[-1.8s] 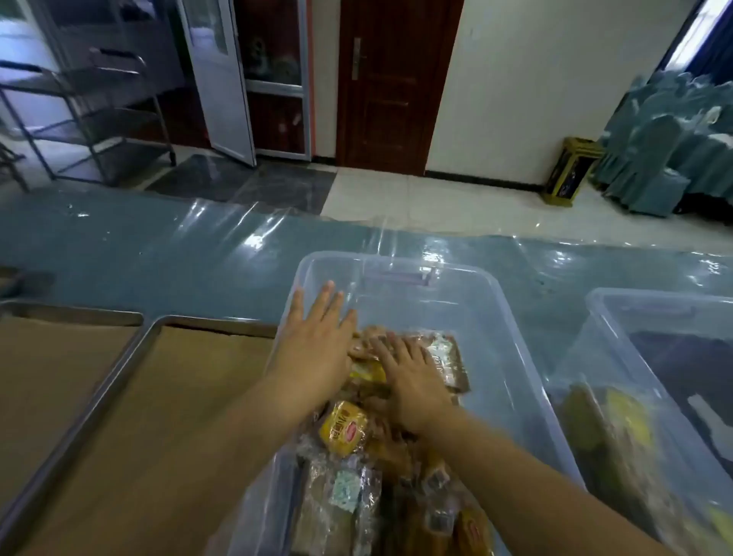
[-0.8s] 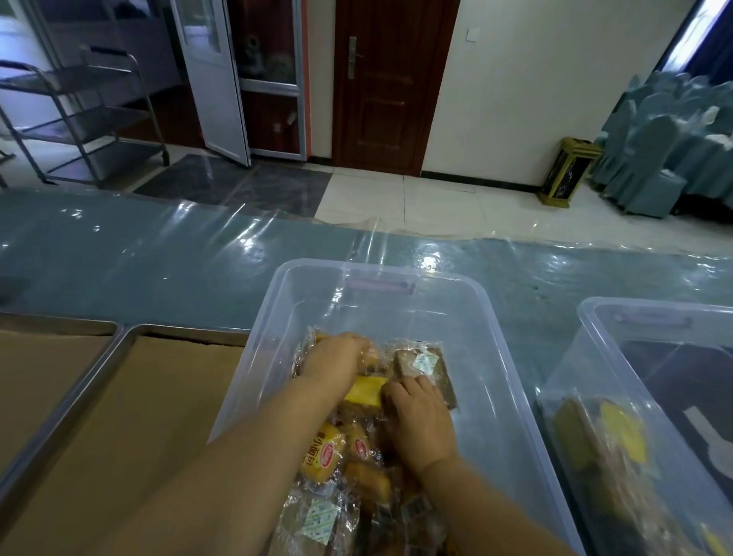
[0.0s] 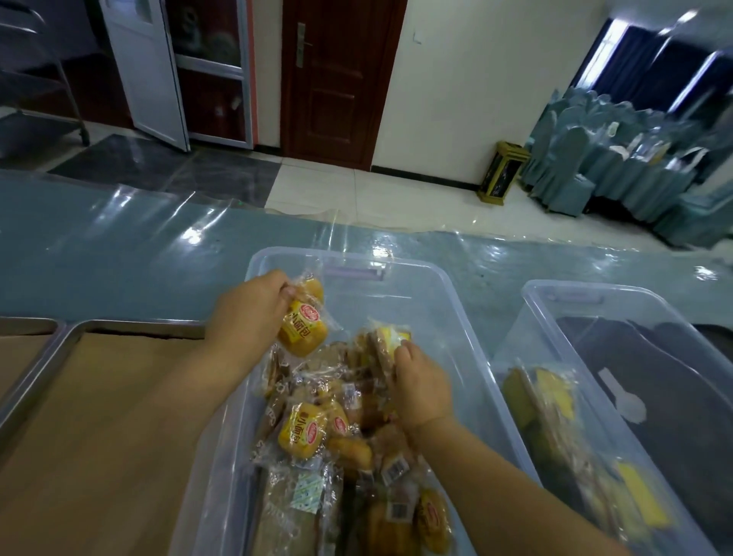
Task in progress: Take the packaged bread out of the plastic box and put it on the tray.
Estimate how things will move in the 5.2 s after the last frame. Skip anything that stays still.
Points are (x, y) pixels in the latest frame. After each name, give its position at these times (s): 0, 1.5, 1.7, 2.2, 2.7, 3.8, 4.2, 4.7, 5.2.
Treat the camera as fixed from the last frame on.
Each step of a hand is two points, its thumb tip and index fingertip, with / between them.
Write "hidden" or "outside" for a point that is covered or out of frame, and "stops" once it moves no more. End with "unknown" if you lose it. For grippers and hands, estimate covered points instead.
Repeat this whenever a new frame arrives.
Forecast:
bunch of yellow wrapped buns: (302, 320) (122, 309) outside hidden hidden outside outside outside hidden
stack of yellow and brown toast packets: (387, 347) (255, 289) (168, 294) outside outside outside outside stops
left hand: (289, 283)/(283, 296) (154, 287)/(167, 303) outside/(10, 328) outside unknown
right hand: (401, 370)/(397, 358) (168, 332)/(209, 298) (40, 347)/(85, 305) outside outside outside outside outside outside

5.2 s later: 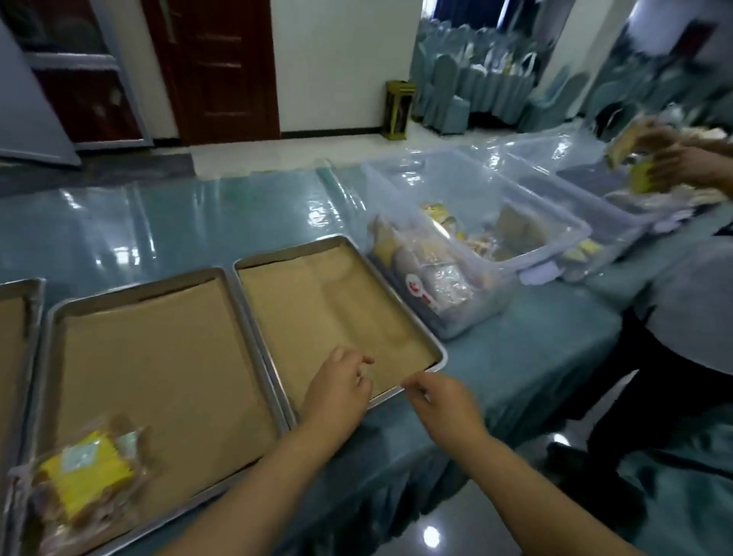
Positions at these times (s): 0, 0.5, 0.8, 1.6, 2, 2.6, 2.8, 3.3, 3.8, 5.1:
yellow wrapped bun: (435, 249) (435, 249) (435, 249) (435, 249) (435, 251) (461, 259) (461, 232) (472, 175) (437, 176) (446, 155)
yellow wrapped bun: hidden hidden hidden hidden hidden hidden hidden (500, 202) (442, 246) (454, 210)
left hand: (364, 374)/(375, 361) (492, 269)/(502, 263) (502, 198)/(510, 198) (451, 195)/(465, 193) (446, 199)/(458, 197) (445, 201)/(454, 201) (453, 199)/(457, 197) (484, 191)/(446, 164) (451, 183)/(424, 172) (455, 163)/(431, 153)
right hand: (412, 390)/(401, 383) (514, 281)/(505, 281) (524, 223)/(517, 227) (465, 220)/(456, 221) (441, 250)/(444, 241) (473, 258)/(451, 256) (467, 234)/(464, 223) (487, 180)/(482, 160) (448, 235)/(442, 218) (457, 201)/(465, 193)

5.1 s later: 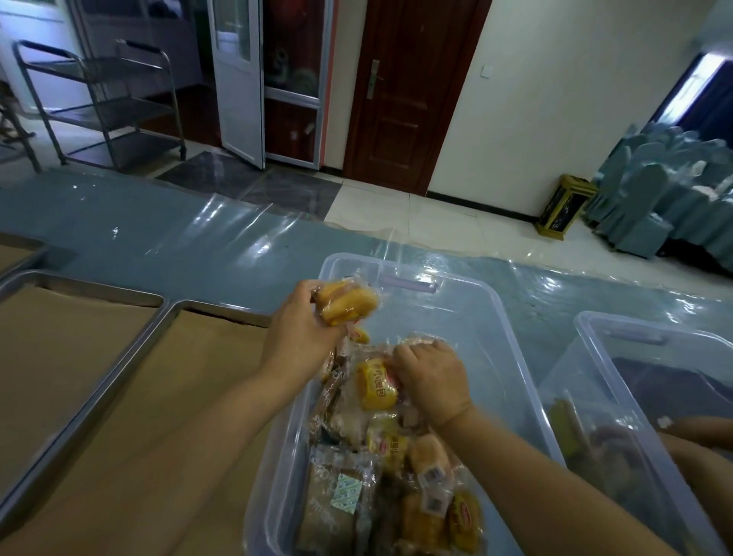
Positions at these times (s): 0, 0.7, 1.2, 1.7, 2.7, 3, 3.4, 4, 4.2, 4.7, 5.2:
yellow wrapped bun: (346, 303) outside outside outside outside outside outside hidden hidden hidden hidden
yellow wrapped bun: (377, 382) (47, 428) outside outside outside outside outside outside hidden hidden hidden
left hand: (363, 320)/(334, 290) (42, 437)/outside outside outside outside outside outside outside outside outside (306, 431)/(317, 433)
right hand: (397, 370)/(402, 366) (96, 352)/(141, 355) outside outside outside outside outside outside outside outside (310, 495)/(304, 492)

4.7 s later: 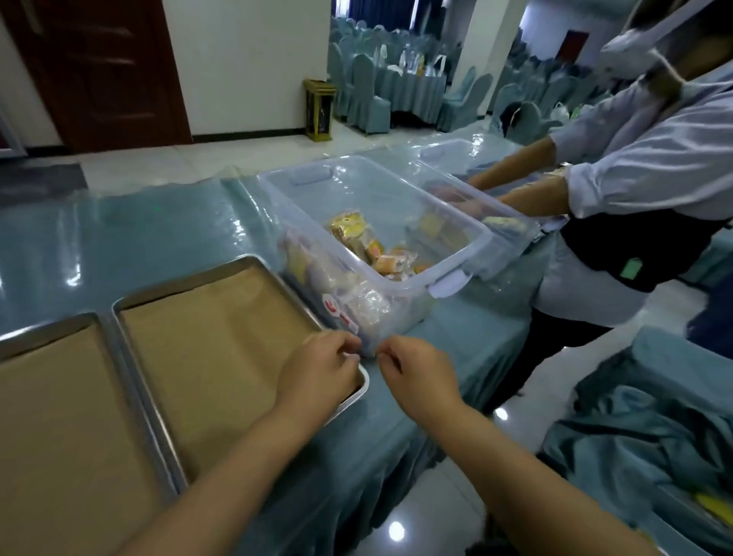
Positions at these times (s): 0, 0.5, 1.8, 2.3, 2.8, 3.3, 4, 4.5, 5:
brown toast packets with green label: (382, 277) (382, 277) (369, 311) (363, 225) (317, 195) (315, 205) (315, 208) (313, 209) (273, 176)
stack of yellow toast packets: (348, 226) (348, 226) (348, 226) (348, 226) (344, 222) (341, 226) (340, 228) (345, 227) (340, 177)
left hand: (352, 354)/(360, 343) (372, 227)/(379, 223) (353, 224)/(354, 222) (386, 228)/(374, 218) (335, 197)/(328, 201) (335, 201)/(323, 207) (335, 200)/(324, 206) (337, 201)/(326, 207) (318, 169)/(313, 164)
right hand: (384, 352)/(378, 357) (400, 238)/(395, 243) (381, 290)/(371, 281) (386, 219)/(377, 207) (364, 227)/(355, 224) (358, 234)/(344, 215) (360, 238)/(342, 225) (363, 234)/(350, 227) (359, 177)/(359, 162)

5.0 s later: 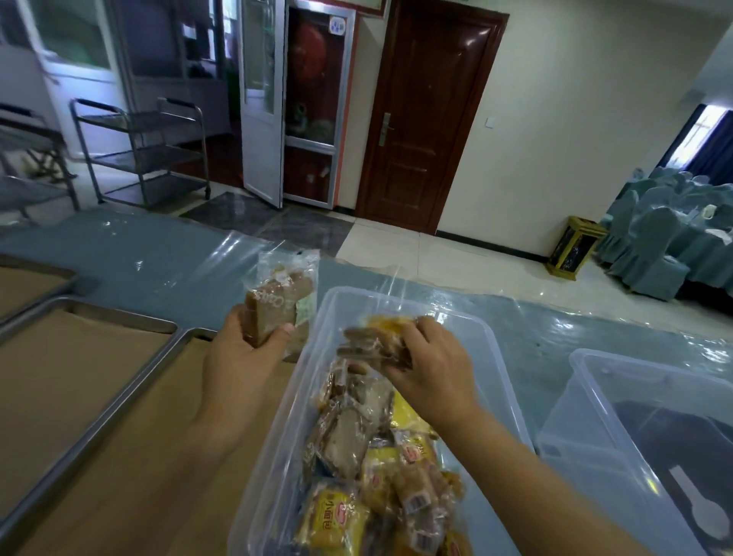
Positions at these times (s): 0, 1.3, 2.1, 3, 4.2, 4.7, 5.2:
brown toast packets with green label: (281, 303) (81, 504) (79, 469) stops
stack of yellow toast packets: (380, 340) (103, 498) (119, 497) (119, 497) (119, 497) (119, 497) hidden
brown toast packet: (347, 436) (347, 436) (347, 436) (347, 436) (363, 335) stops
yellow toast packet: (409, 413) (409, 413) (409, 413) (409, 413) (376, 405) (373, 428) (388, 403)
left hand: (288, 324)/(278, 316) (27, 496)/(19, 487) (105, 425)/(125, 400) (365, 381)/(369, 383) (347, 332)/(345, 325) (343, 336)/(341, 330) (347, 331)/(350, 325)
right hand: (378, 357)/(394, 338) outside/(78, 531) (81, 487)/(77, 464) (414, 419)/(412, 406) (388, 389)/(383, 381) (381, 417)/(381, 393) (394, 395)/(391, 379)

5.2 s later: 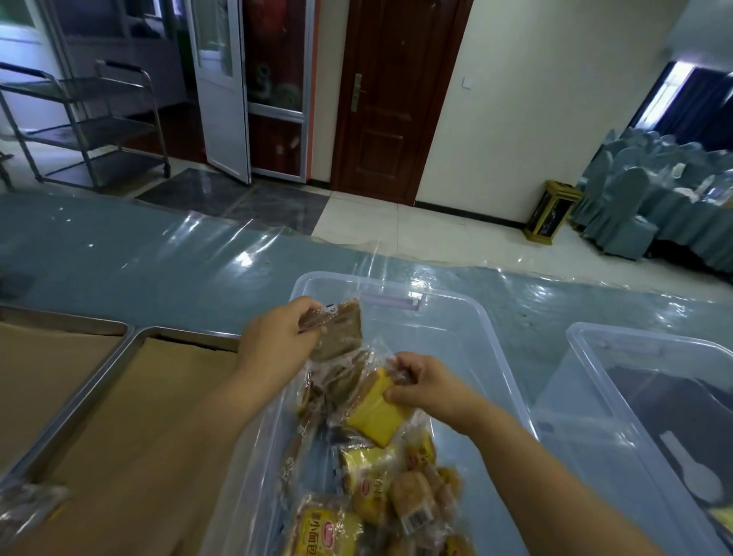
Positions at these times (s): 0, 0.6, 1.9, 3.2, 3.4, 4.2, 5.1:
brown toast packet: (336, 331) (337, 326) (298, 271) (264, 272) (181, 287) outside outside
yellow toast packet: (376, 407) (364, 354) (328, 300) (306, 299) (237, 311) outside outside
stack of brown toast packets: (306, 424) (306, 424) (327, 379) (387, 302) (306, 289) outside outside
left hand: (323, 327)/(326, 320) (366, 371)/(341, 303) (316, 304)/(292, 269) (293, 308)/(264, 286) (231, 321)/(194, 292) outside outside
right hand: (383, 398)/(379, 380) (367, 353)/(360, 352) (336, 369)/(339, 368) (375, 329)/(393, 313) (276, 313)/(291, 303) outside outside

